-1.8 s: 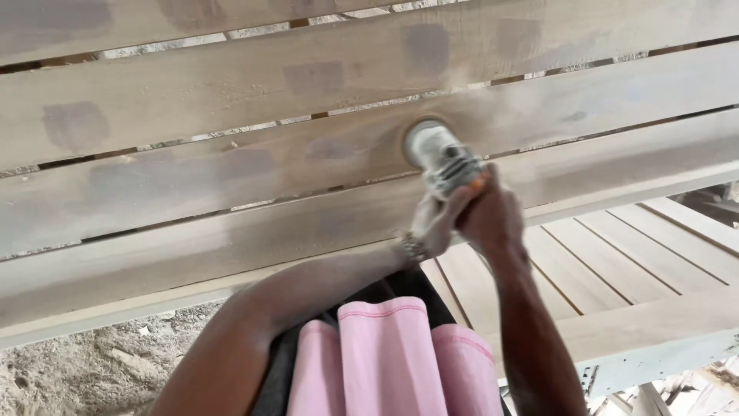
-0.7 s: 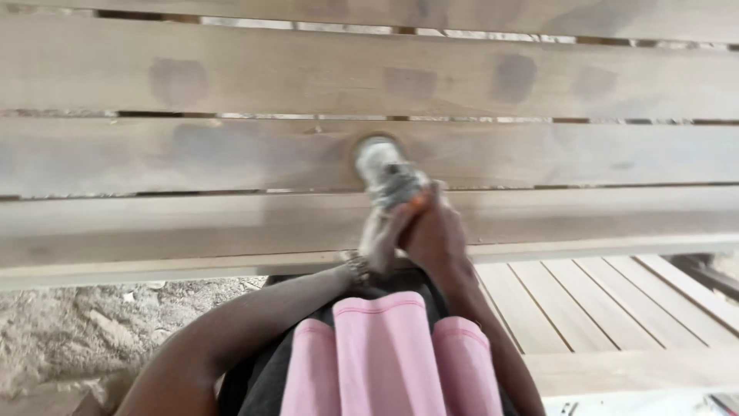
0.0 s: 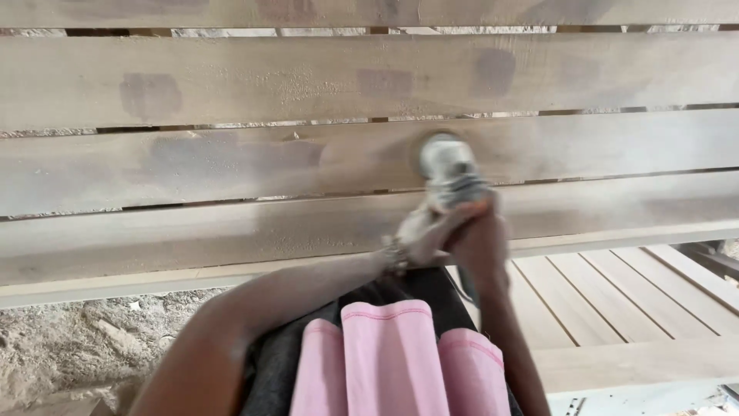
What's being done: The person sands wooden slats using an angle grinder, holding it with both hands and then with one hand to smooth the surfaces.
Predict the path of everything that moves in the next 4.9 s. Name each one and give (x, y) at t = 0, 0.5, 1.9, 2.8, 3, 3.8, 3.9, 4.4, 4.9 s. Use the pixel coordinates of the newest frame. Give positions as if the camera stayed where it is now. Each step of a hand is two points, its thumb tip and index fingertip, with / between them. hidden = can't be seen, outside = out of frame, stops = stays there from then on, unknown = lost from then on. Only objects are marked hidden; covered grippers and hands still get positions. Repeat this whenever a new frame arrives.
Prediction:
dusty gray angle grinder: (458, 186) (495, 172) (216, 203) (318, 201) (307, 195) (240, 191) (262, 189) (384, 187) (307, 197)
left hand: (470, 210)/(451, 196) (511, 187)/(509, 178) (203, 230)/(234, 208) (313, 224)/(334, 205) (310, 218)/(316, 192) (251, 206)/(276, 194) (253, 207)/(278, 190) (385, 209)/(384, 197) (307, 214)/(330, 199)
right hand: (442, 217)/(473, 195) (481, 208)/(522, 183) (231, 225)/(254, 214) (330, 226)/(350, 207) (285, 227)/(316, 199) (245, 221)/(281, 199) (259, 217)/(295, 196) (348, 206)/(373, 194) (296, 219)/(333, 205)

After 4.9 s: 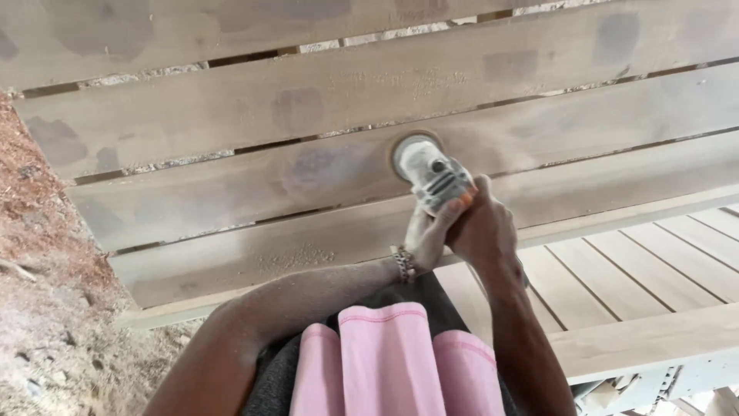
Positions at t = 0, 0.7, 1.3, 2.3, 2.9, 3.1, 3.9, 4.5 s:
dusty gray angle grinder: (443, 186) (522, 171) (394, 198) (409, 197) (359, 194) (364, 196) (204, 239) (322, 203)
left hand: (456, 201)/(463, 186) (546, 189)/(540, 182) (401, 217)/(406, 198) (416, 213)/(428, 192) (368, 211)/(373, 195) (371, 218)/(384, 200) (202, 262)/(235, 234) (322, 234)/(334, 206)
right hand: (435, 209)/(468, 191) (510, 201)/(542, 177) (382, 228)/(416, 202) (402, 227)/(430, 202) (351, 230)/(383, 197) (343, 225)/(377, 202) (221, 264)/(245, 232) (313, 238)/(332, 210)

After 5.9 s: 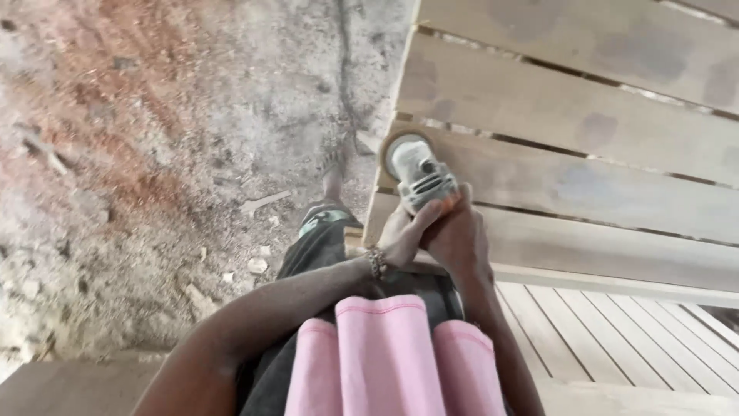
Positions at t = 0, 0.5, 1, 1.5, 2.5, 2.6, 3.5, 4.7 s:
dusty gray angle grinder: (427, 186) (459, 202) (453, 197) (479, 207) (437, 180) (476, 184) (572, 211) (639, 227)
left hand: (443, 208)/(455, 198) (474, 220)/(480, 208) (468, 217)/(470, 204) (493, 225)/(494, 215) (450, 197)/(462, 190) (493, 201)/(496, 196) (597, 232)/(579, 222) (666, 249)/(621, 239)
right hand: (421, 219)/(455, 201) (452, 229)/(478, 215) (438, 226)/(472, 207) (458, 236)/(494, 216) (423, 211)/(462, 191) (458, 213)/(498, 201) (547, 238)/(581, 224) (610, 247)/(642, 229)

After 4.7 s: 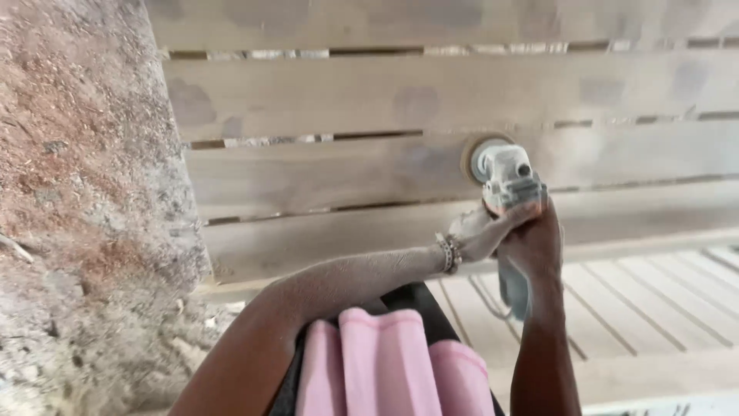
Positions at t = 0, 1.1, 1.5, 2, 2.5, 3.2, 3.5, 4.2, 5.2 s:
dusty gray angle grinder: (514, 191) (238, 141) (333, 156) (225, 143) (241, 110) (249, 100) (330, 99) (457, 98) (302, 117)
left hand: (532, 212)/(511, 207) (228, 154)/(270, 143) (330, 171)/(348, 166) (219, 158)/(265, 147) (228, 124)/(272, 128) (242, 116)/(294, 122) (341, 111)/(366, 131) (472, 103)/(475, 112) (315, 135)/(341, 125)
right hand: (489, 220)/(521, 192) (240, 186)/(268, 148) (322, 197)/(354, 161) (256, 176)/(278, 151) (227, 142)/(274, 127) (266, 149)/(299, 126) (306, 129)/(324, 120) (448, 126)/(476, 107) (288, 132)/(283, 105)

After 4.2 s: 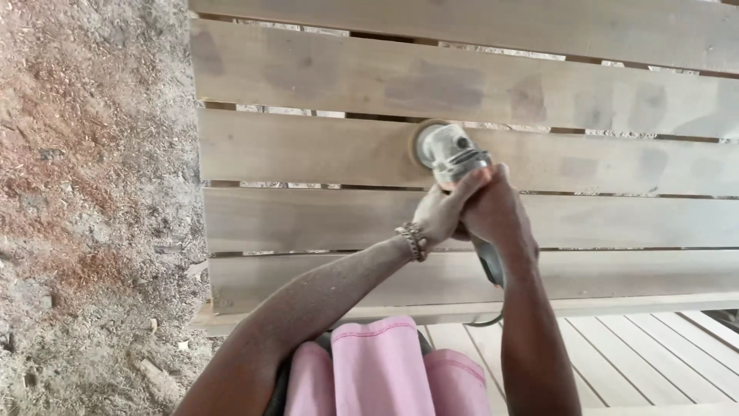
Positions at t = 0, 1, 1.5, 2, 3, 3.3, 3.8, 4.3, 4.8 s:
dusty gray angle grinder: (462, 163) (327, 170) (440, 166) (405, 176) (506, 205) (581, 200) (559, 192) (485, 185) (506, 181)
left hand: (476, 172)/(475, 174) (339, 189)/(358, 178) (450, 183)/(459, 181) (431, 191)/(442, 192) (530, 220)/(524, 212) (601, 217)/(571, 224) (569, 209)/(536, 212) (501, 198)/(503, 189) (531, 193)/(507, 185)
right hand: (452, 186)/(478, 171) (313, 182)/(311, 158) (420, 195)/(464, 188) (412, 205)/(441, 180) (494, 243)/(531, 215) (547, 221)/(558, 208) (519, 224)/(531, 205) (480, 213)/(513, 197) (487, 208)/(521, 189)

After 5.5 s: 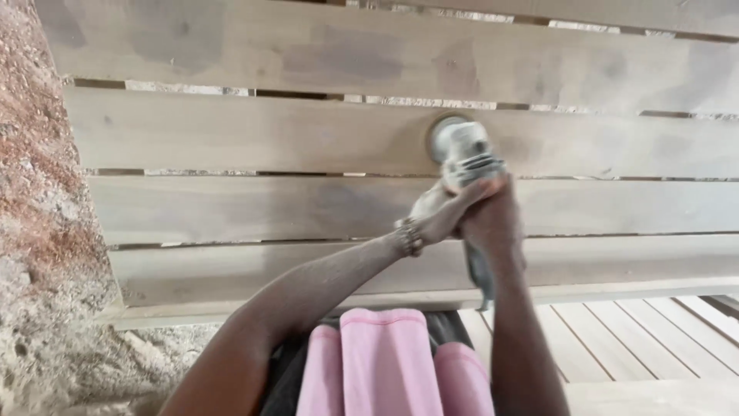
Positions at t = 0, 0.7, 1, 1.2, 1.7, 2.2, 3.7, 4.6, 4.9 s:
dusty gray angle grinder: (472, 168) (561, 156) (618, 167) (533, 158) (472, 167) (555, 175) (598, 191) (737, 181) (667, 171)
left hand: (488, 184)/(469, 179) (585, 168)/(561, 161) (650, 183)/(600, 176) (577, 181)/(555, 170) (499, 188)/(502, 174) (574, 193)/(541, 190) (617, 210)/(573, 206) outside/(716, 194) (704, 189)/(659, 185)
right hand: (443, 191)/(474, 179) (543, 191)/(579, 171) (598, 188)/(629, 176) (526, 191)/(555, 170) (473, 201)/(507, 163) (535, 197)/(563, 182) (580, 211)/(593, 199) (706, 208)/(709, 193) (651, 197)/(671, 186)

